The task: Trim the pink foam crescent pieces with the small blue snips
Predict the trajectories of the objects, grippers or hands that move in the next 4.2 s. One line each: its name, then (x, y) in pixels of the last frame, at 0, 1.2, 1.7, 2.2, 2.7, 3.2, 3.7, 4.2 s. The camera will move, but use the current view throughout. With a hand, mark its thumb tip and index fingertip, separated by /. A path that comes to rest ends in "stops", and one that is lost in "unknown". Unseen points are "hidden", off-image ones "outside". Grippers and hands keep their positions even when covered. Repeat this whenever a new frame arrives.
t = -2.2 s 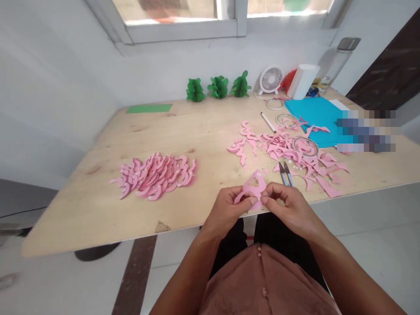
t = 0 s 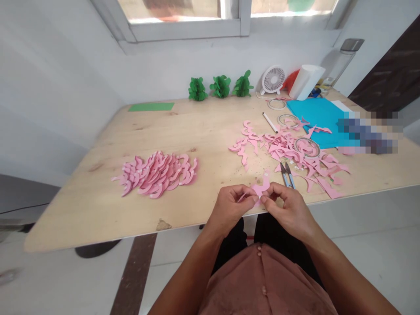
left hand: (260, 199)/(258, 204) (260, 200)/(256, 207) (260, 202)/(256, 208) (264, 205)/(261, 209) (249, 187)/(259, 193) (262, 195)/(263, 194) (255, 188)/(257, 198) (259, 191)/(257, 197)

